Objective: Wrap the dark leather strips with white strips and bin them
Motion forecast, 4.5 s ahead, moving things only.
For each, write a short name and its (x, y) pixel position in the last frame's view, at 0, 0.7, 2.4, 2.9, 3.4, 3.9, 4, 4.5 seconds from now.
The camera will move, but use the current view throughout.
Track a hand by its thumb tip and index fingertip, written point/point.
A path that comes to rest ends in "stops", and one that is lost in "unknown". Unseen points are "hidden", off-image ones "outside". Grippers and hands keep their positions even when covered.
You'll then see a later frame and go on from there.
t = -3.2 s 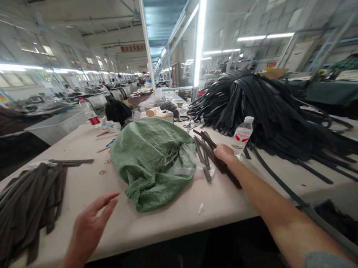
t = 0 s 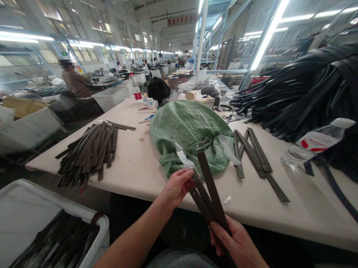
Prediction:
dark leather strip: (214, 197) (222, 186) (231, 162) (241, 166) (248, 168) (246, 179) (248, 180) (257, 177)
dark leather strip with hole: (205, 211) (230, 209) (237, 181) hidden hidden hidden hidden hidden
translucent white wrapping strip: (185, 159) (193, 168) hidden hidden hidden hidden hidden hidden
left hand: (195, 171)/(194, 174) (207, 189)/(207, 193) unknown
right hand: (210, 220)/(211, 233) (214, 210)/(211, 221) (223, 177)/(215, 180) unknown

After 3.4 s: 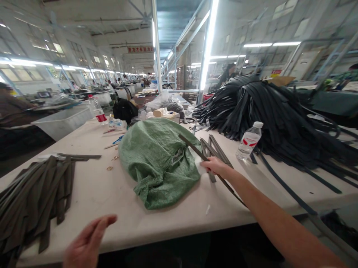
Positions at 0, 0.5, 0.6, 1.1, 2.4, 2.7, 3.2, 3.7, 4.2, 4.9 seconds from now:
dark leather strip: (215, 171) (216, 183) (217, 184) (223, 178) (217, 202) (216, 202) (214, 214) (213, 237) (205, 240) (200, 233)
translucent white wrapping strip: hidden (196, 169) (197, 170) (195, 175) (187, 165) (190, 166) (196, 169) (187, 180) (174, 185) (179, 191)
left hand: (121, 212)/(123, 213) (203, 176)/(198, 180) (204, 177)/(198, 180) (190, 173)/(194, 178) (187, 165)/(189, 168) (194, 167)/(193, 171) (204, 180)/(202, 183) (193, 191)/(193, 194) (181, 198)/(179, 199) (187, 207)/(183, 208)
right hand: (199, 162)/(201, 166) (199, 172)/(204, 177) (200, 172)/(205, 177) (209, 165)/(206, 170) (234, 231)/(229, 225) (228, 225)/(223, 218) (218, 216)/(215, 240) outside (239, 265)/(235, 249) unknown

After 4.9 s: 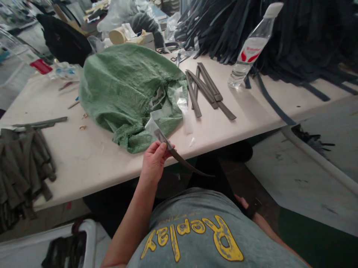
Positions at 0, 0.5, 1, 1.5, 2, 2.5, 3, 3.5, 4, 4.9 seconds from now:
dark leather strip: (182, 161) (189, 167) (185, 166) (170, 153) (158, 152) (148, 156) outside hidden hidden hidden
dark leather strip with hole: hidden (261, 210) (209, 175) (193, 160) (181, 157) (167, 159) (192, 144) (214, 130) (230, 143) (217, 141)
translucent white wrapping strip: (156, 131) (163, 131) (167, 132) (144, 127) (144, 143) (151, 161) outside hidden hidden hidden
left hand: (166, 143)/(165, 145) (173, 144)/(173, 146) (174, 142)/(177, 146) (158, 138)/(165, 134) (145, 140)/(153, 139) (136, 147)/(147, 147) outside (7, 259)/(3, 261) (182, 132)/(176, 134) (178, 120)/(179, 128)

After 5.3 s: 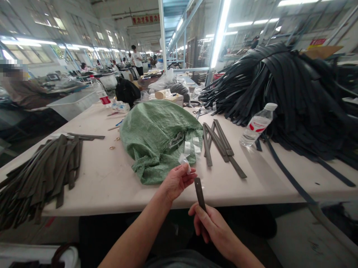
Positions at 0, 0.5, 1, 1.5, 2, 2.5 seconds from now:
dark leather strip with hole: (201, 201) (198, 194) (194, 187) (184, 182) (176, 188) (173, 189)
translucent white wrapping strip: (185, 162) (190, 165) (188, 167) (176, 162) (173, 184) (175, 193)
left hand: (189, 163)/(188, 168) (194, 169)/(194, 174) (195, 185)/(195, 190) (184, 178)/(187, 178) (170, 169)/(173, 167) (164, 169)/(169, 169)
right hand: (195, 205)/(190, 216) (191, 196)/(189, 208) (197, 203)/(193, 214) (188, 199)/(184, 210) (182, 203)/(179, 215) (178, 201)/(177, 213)

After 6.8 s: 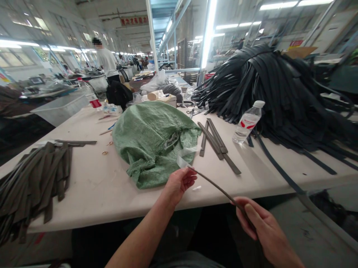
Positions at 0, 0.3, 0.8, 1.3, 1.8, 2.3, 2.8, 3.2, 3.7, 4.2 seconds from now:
dark leather strip: (221, 191) (234, 204) (219, 196) (215, 194) (207, 197) (187, 192) (174, 190) (163, 195) (8, 236) hidden
translucent white wrapping strip: (183, 162) (184, 160) (191, 161) (190, 161) (193, 170) (163, 153) (175, 194) (166, 199) outside hidden
left hand: (190, 167)/(193, 170) (192, 166)/(194, 169) (198, 164)/(201, 167) (196, 166)/(200, 168) (201, 177)/(205, 180) (179, 173)/(183, 171) (166, 174)/(171, 175) (151, 172)/(157, 174) (2, 233)/(27, 218) outside
right hand: (241, 203)/(233, 203) (236, 223)/(230, 223) (223, 208)/(217, 214) (219, 206)/(213, 211) (209, 207)/(204, 213) (194, 205)/(191, 216) (181, 205)/(181, 216) (172, 209)/(173, 218) (167, 201)/(164, 194) (199, 166)/(199, 163)

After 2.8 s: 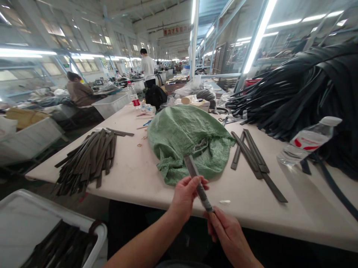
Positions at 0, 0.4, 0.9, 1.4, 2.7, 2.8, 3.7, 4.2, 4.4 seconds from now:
dark leather strip: (202, 195) (192, 197) (86, 189) hidden hidden hidden hidden hidden hidden
bunch of dark leather strips: (257, 161) (257, 161) (257, 161) (257, 161) hidden hidden (277, 191) (273, 192) (274, 191)
translucent white wrapping strip: (204, 199) (194, 202) (74, 180) hidden hidden hidden hidden hidden hidden
translucent white wrapping strip: hidden hidden hidden hidden hidden hidden (195, 146) (195, 145) (199, 152)
left hand: (198, 178)/(201, 180) (184, 171)/(188, 175) (85, 185)/(94, 181) (32, 226)/(24, 220) (126, 160)/(127, 164) (125, 159)/(127, 164) (192, 147)/(194, 145) (192, 144)/(194, 143) (194, 142)/(201, 137)
right hand: (208, 212)/(206, 225) (199, 214)/(197, 223) (194, 204)/(191, 196) (232, 178)/(231, 176) unknown

